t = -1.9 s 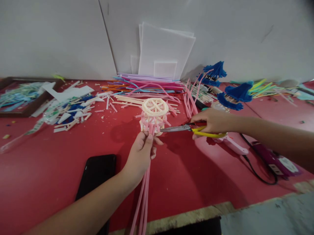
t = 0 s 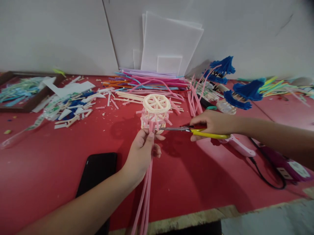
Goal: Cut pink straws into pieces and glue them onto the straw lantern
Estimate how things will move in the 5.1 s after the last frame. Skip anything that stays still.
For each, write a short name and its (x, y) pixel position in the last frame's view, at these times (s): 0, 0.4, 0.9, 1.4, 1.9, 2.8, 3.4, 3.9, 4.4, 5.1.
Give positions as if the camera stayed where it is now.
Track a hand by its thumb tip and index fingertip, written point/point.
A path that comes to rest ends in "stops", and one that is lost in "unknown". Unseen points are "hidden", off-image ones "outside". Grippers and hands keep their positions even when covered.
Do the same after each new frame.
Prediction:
yellow and red handled scissors: (191, 130) (190, 131) (189, 131) (192, 142) (202, 173) (196, 169) (191, 169) (191, 167) (220, 114) (143, 102)
bunch of long pink straws: (148, 178) (148, 178) (147, 178) (147, 184) (141, 204) (143, 203) (145, 205) (145, 206) (114, 172) (117, 183)
cream and pink straw lantern: (156, 112) (156, 112) (156, 112) (156, 112) (156, 112) (156, 112) (156, 112) (156, 112) (156, 112) (107, 100)
left hand: (154, 132)/(156, 136) (155, 132)/(156, 136) (155, 132)/(155, 137) (157, 142)/(157, 148) (162, 156)/(161, 163) (165, 150)/(159, 157) (162, 149)/(157, 160) (161, 149)/(155, 158) (125, 120)/(123, 125) (126, 122)/(128, 126)
right hand: (190, 140)/(197, 134) (188, 140)/(195, 135) (188, 141)/(194, 135) (190, 153)/(199, 146) (191, 186)/(204, 185) (184, 182)/(196, 182) (180, 185)/(192, 182) (180, 185)/(191, 177) (194, 127)/(202, 133) (133, 109)/(135, 117)

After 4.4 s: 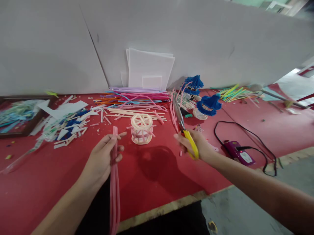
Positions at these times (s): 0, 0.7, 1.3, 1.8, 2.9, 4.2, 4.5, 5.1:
yellow and red handled scissors: (184, 129) (133, 122) (169, 118) (173, 118) (171, 121) stops
bunch of long pink straws: (114, 180) (117, 186) (113, 178) (109, 180) (146, 176) (139, 177) (137, 180) (135, 182)
cream and pink straw lantern: (142, 129) (104, 124) (93, 132) stops
short pink straw piece: (181, 153) (181, 153) (181, 153) (181, 153) hidden (151, 144) (152, 148) (152, 147)
left hand: (119, 138)/(118, 142) (120, 140)/(122, 143) (126, 130)/(127, 134) (115, 132)/(116, 136) (148, 141)/(149, 146) (153, 147)/(152, 153) (153, 151)/(151, 157) (152, 148)/(151, 156)
right hand: (172, 137)/(179, 141) (125, 127)/(128, 132) (170, 125)/(172, 125) (174, 123)/(177, 122) (152, 148)/(152, 150) (152, 142)/(148, 139) (153, 146)/(152, 145) (151, 149)/(149, 146)

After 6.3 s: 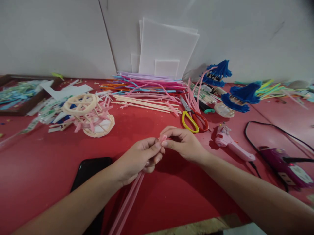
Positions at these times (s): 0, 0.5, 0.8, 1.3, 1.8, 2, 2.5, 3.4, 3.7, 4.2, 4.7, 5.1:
yellow and red handled scissors: (188, 111) (188, 111) (188, 111) (191, 110) (190, 133) (190, 156) (182, 153) (176, 151) (186, 139) (188, 135) stops
bunch of long pink straws: (134, 187) (132, 188) (133, 186) (133, 186) (135, 183) (135, 185) (133, 187) (132, 190) (135, 184) (137, 186) (141, 185) (139, 182)
left hand: (167, 141)/(162, 152) (160, 142)/(159, 146) (159, 143)/(157, 147) (157, 138)/(154, 144) (159, 138)/(154, 142) (161, 140)/(157, 144) (160, 143)/(157, 145) (157, 140)/(156, 144) (146, 130)/(146, 133) (150, 132)/(149, 136) (161, 141)/(160, 146) (153, 134)/(151, 137)
right hand: (160, 143)/(161, 143) (159, 138)/(162, 141) (168, 130)/(169, 128) (194, 118)/(197, 117) unknown

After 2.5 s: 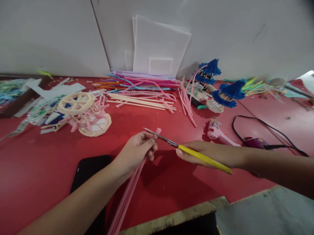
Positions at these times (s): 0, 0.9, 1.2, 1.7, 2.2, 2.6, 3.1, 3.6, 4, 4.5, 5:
yellow and red handled scissors: (178, 146) (172, 145) (181, 134) (183, 130) stops
bunch of long pink straws: (133, 181) (132, 184) (135, 178) (137, 179) (141, 179) (138, 177) (141, 179) (141, 179) (143, 179) (143, 179) (144, 181)
left hand: (157, 139)/(155, 141) (154, 136)/(153, 140) (144, 127)/(143, 129) (147, 129)/(147, 132) (158, 137)/(157, 141) (150, 131)/(148, 134) (153, 132)/(152, 132) (154, 129)/(152, 131) (155, 131)/(154, 132) (158, 131)/(156, 131) (162, 135)/(161, 135)
right hand: (174, 158)/(191, 160) (179, 154)/(194, 161) (183, 148)/(194, 152) (186, 136)/(195, 138) (161, 129)/(158, 130) (160, 129)/(159, 131) (162, 132)/(161, 135) (156, 131)/(157, 135) (155, 132)/(157, 135) (156, 133)/(151, 128) (157, 134)/(152, 130)

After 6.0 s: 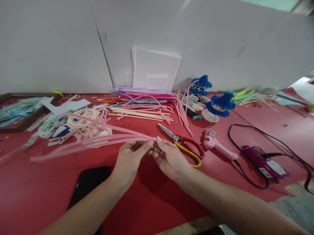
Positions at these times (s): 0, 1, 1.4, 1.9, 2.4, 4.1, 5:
yellow and red handled scissors: (177, 140) (177, 140) (177, 140) (177, 140) (177, 140) (211, 158) (214, 161)
bunch of long pink straws: (105, 136) (113, 116) (134, 114) (144, 113) (150, 116) (157, 126) (148, 113)
left hand: (155, 142)/(152, 142) (154, 141)/(145, 144) (153, 142)/(145, 142) (156, 146)/(152, 144) (156, 148)/(154, 140) (160, 152)/(159, 143) (160, 153)/(162, 143)
right hand: (156, 137)/(156, 141) (156, 145)/(155, 148) (156, 150)/(152, 150) (156, 152)/(156, 154) (155, 152)/(156, 153) (208, 173)/(223, 174) (213, 176)/(223, 172)

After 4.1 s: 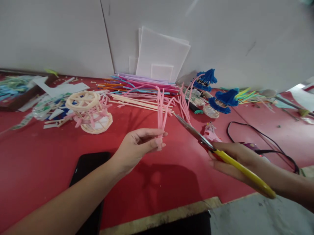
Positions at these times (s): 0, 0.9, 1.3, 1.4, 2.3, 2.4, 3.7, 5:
yellow and red handled scissors: (212, 149) (215, 152) (208, 158) (208, 158) (204, 160) (203, 161) (186, 160) (186, 160)
bunch of long pink straws: (161, 115) (153, 101) (171, 106) (172, 107) (176, 111) (177, 111) (153, 110) (137, 92)
left hand: (164, 141)/(162, 132) (162, 142)/(164, 132) (166, 150)/(172, 142) (167, 150)/(173, 142) (168, 156)/(175, 145) (169, 156)/(175, 145) (163, 140)/(161, 126) (160, 134)/(156, 120)
right hand: (207, 163)/(221, 165) (213, 166)/(221, 163) (207, 171)/(214, 166) (207, 172)/(214, 167) unknown

